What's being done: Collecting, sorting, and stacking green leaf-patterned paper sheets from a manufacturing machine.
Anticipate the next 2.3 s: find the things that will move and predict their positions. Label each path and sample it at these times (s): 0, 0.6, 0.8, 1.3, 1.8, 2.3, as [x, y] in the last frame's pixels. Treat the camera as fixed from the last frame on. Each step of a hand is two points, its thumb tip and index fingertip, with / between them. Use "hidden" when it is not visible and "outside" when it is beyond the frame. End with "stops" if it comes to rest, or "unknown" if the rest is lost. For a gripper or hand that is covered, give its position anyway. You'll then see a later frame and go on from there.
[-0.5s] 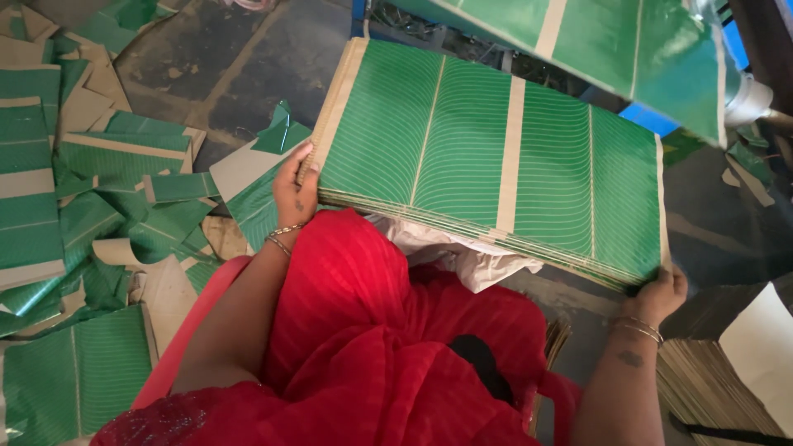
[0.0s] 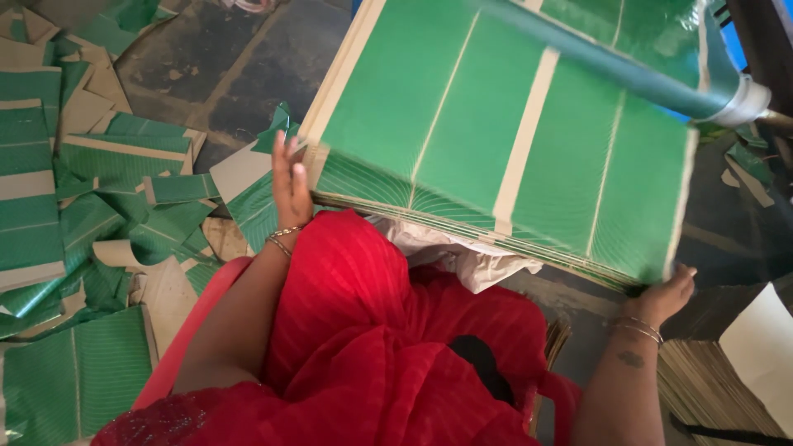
stack of green leaf-patterned paper sheets: [486, 173] [482, 178] [482, 169] [494, 163] [492, 162] [500, 156]
left hand: [302, 163]/[284, 134] [308, 167]/[301, 142] [299, 159]/[269, 125] [319, 161]/[312, 141] [319, 172]/[319, 150] [311, 161]/[293, 127]
right hand: [686, 270]/[678, 261] [680, 263]/[670, 262] [667, 265]/[662, 264] [676, 269]/[679, 261] [668, 273]/[671, 266] [692, 280]/[686, 270]

